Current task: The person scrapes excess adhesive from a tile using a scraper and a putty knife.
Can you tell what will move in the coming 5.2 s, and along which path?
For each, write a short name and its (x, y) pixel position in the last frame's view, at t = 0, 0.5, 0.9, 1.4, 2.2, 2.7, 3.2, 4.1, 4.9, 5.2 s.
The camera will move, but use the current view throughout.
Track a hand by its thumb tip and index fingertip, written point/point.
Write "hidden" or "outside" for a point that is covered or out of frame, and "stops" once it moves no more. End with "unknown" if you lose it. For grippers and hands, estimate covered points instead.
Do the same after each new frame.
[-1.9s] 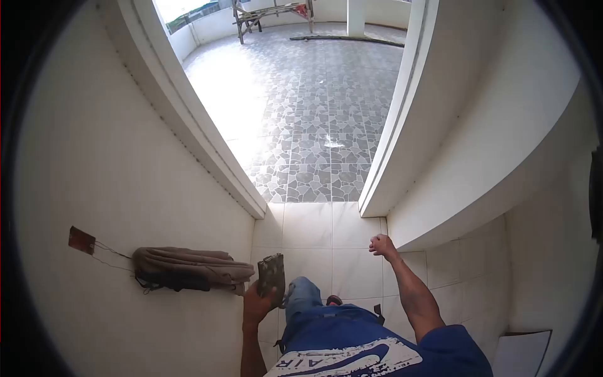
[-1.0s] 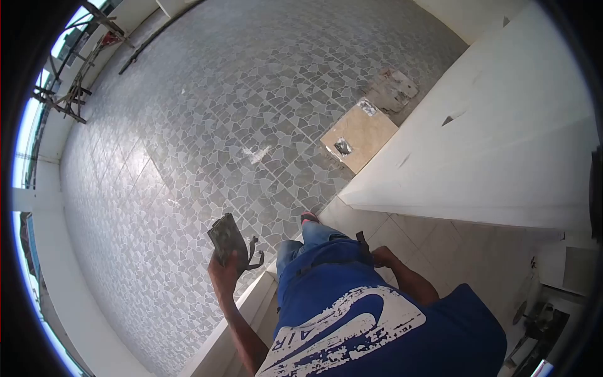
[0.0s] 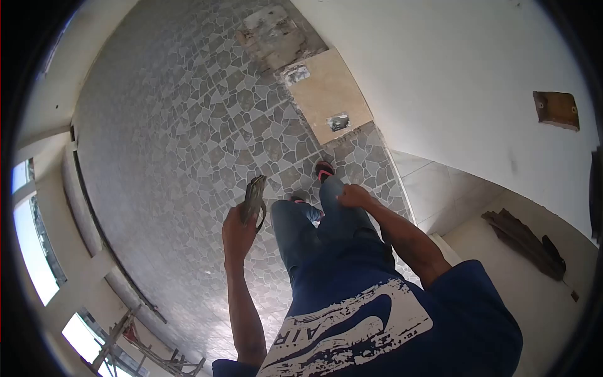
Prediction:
camouflage pouch with straps: (253, 200) (283, 123) (327, 92) (326, 82) stops
plaster-speckled metal scraper with rounded corners: (297, 74) (297, 74) (297, 74) (300, 75) (297, 71) (325, 99) (357, 107) (348, 109) (313, 131) (313, 126)
dark rectangular metal scraper blade: (339, 122) (339, 122) (339, 122) (339, 122) (339, 122) (339, 122) (344, 122) (326, 101) (315, 118) (315, 117)
left hand: (253, 215)/(246, 205) (276, 119)/(274, 109) (324, 89)/(322, 85) (300, 82)/(296, 63) (298, 76)/(293, 63) (322, 91)/(332, 97) (339, 126)/(336, 110) (323, 101)/(323, 105) (313, 124)/(312, 129) (314, 125)/(314, 125)
right hand: (337, 198)/(346, 197) (326, 173)/(329, 178) (315, 129)/(315, 131) (308, 98)/(310, 100) (321, 107)/(324, 110) (333, 99)/(331, 97) (362, 108)/(362, 106) (349, 107)/(351, 108) (315, 137)/(317, 130) (313, 133)/(316, 127)

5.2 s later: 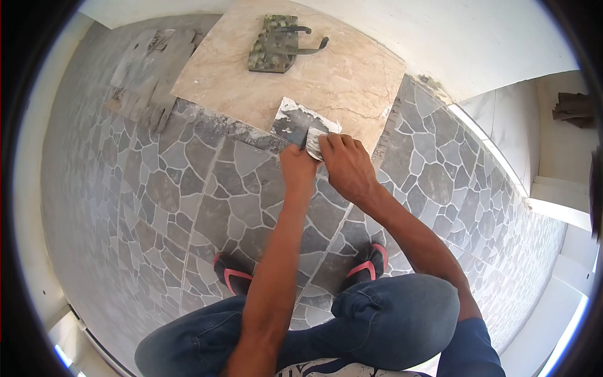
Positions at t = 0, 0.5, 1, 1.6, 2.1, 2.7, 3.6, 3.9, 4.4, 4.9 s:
plaster-speckled metal scraper with rounded corners: (318, 144) (315, 149) (319, 143) (320, 136) (321, 143) (320, 137) (322, 133) (319, 142) (313, 142) (309, 138)
left hand: (317, 142)/(317, 142) (305, 138)/(310, 147) (307, 139)/(316, 147) (312, 140)/(312, 161) (303, 141)/(308, 155) (313, 142)/(317, 159) (315, 139)/(321, 153) (313, 140)/(321, 150) (309, 141)/(318, 149) (310, 144)/(316, 152)
right hand: (331, 161)/(328, 143) (329, 165)/(323, 141) (337, 155)/(326, 132) (334, 149)/(328, 128) (332, 155)/(327, 135) (327, 155)/(325, 135) (330, 142)/(328, 126) (331, 152)/(326, 133) (325, 151)/(320, 133) (318, 145)/(316, 129)

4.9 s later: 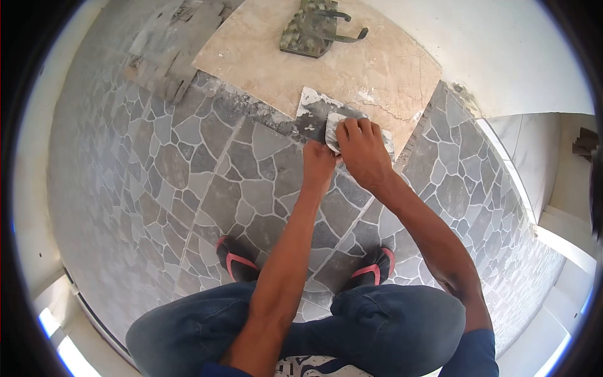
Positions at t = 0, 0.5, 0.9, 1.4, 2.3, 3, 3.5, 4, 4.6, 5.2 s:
plaster-speckled metal scraper with rounded corners: (337, 131) (328, 122) (328, 103) (323, 135) (317, 132) (305, 115) (311, 107) (315, 104) (311, 100) (311, 92)
dark rectangular metal scraper blade: (318, 114) (313, 112) (318, 118) (328, 107) (332, 107) (327, 95) (307, 122) (308, 119) stops
left hand: (337, 137)/(342, 146) (335, 140)/(339, 147) (338, 137)/(337, 141) (309, 127)/(319, 127) (316, 133)/(320, 124) (315, 135)/(320, 131) (316, 130)/(320, 125) (318, 128)/(321, 125) (320, 123)/(322, 121) (322, 122)/(325, 120)
right hand: (346, 140)/(346, 123) (339, 137)/(338, 121) (342, 116)/(338, 102) (341, 146)/(333, 129) (330, 139)/(323, 119) (321, 134)/(317, 116) (326, 128)/(322, 109) (329, 122)/(326, 101) (327, 122)/(322, 100) (330, 116)/(323, 94)

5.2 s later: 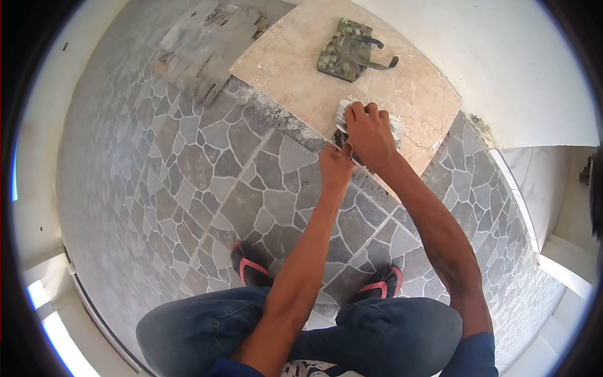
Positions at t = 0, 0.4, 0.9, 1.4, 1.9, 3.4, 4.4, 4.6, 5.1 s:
plaster-speckled metal scraper with rounded corners: (344, 114) (345, 137) (339, 134) (341, 141) (343, 134) (388, 177) (392, 191) (381, 180) (379, 159)
dark rectangular metal scraper blade: (341, 138) (355, 119) (356, 118) (357, 123) (356, 116) (356, 149) (367, 146) (368, 145) (360, 143)
left hand: (351, 144)/(354, 142) (350, 145)/(353, 146) (349, 146)/(351, 147) (350, 149)/(351, 152) (352, 148)/(348, 145) (348, 159)/(355, 170) (360, 156)/(359, 179) (360, 154)/(362, 178) (364, 156)/(373, 169)
right hand: (359, 138)/(355, 117) (364, 148)/(357, 130) (354, 150)/(354, 134) (357, 154)/(357, 132) (360, 145)/(359, 129) (400, 186)/(397, 166) (380, 197)/(384, 175) (381, 193)/(384, 173) (386, 172)/(387, 151)

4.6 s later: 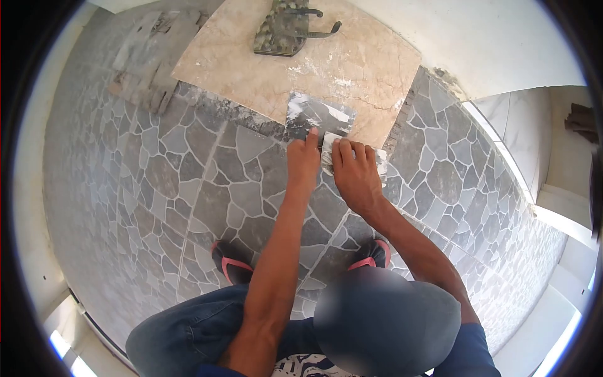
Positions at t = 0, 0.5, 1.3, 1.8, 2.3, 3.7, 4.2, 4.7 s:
plaster-speckled metal scraper with rounded corners: (339, 151) (332, 129) (322, 117) (321, 117) (294, 140) (291, 140) (286, 113) (286, 119)
dark rectangular metal scraper blade: (319, 117) (309, 116) (305, 118) (303, 117) (316, 110) (315, 110) (293, 132) (298, 99)
left hand: (313, 128)/(319, 153) (316, 128)/(329, 140) (336, 143)/(333, 147) (336, 141)/(338, 145) (313, 138)/(311, 132) stops
right hand: (341, 164)/(340, 142) (344, 141)/(339, 118) (337, 135)/(331, 112) (338, 132)/(330, 109) (320, 147)/(308, 130) (316, 147)/(298, 122) (311, 137)/(297, 108) (308, 134)/(301, 114)

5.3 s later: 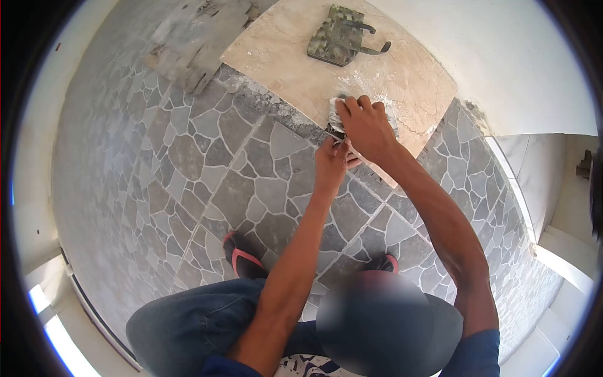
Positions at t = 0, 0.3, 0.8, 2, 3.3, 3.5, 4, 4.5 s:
camouflage pouch with straps: (336, 37) (336, 37) (336, 37) (336, 37) (336, 37) (336, 37) (343, 33) (373, 80)
plaster-speckled metal scraper with rounded corners: (338, 113) (364, 120) (353, 138) (423, 89) (432, 107) stops
dark rectangular metal scraper blade: (335, 131) (350, 117) (361, 115) (362, 120) (382, 108) (410, 95) (418, 159) (432, 178)
left hand: (350, 142)/(350, 139) (340, 129)/(348, 134) (335, 123)/(344, 137) (354, 139)/(323, 120) (374, 113)/(355, 103) (400, 82)/(368, 64) (352, 54)/(314, 27) (347, 98)/(365, 59)
right hand: (352, 127)/(346, 104) (375, 138)/(366, 113) (362, 147)/(362, 129) (424, 93)/(435, 88) (368, 147)/(384, 142) (413, 131)/(419, 139) (418, 184)/(413, 186) (437, 191)/(433, 174)

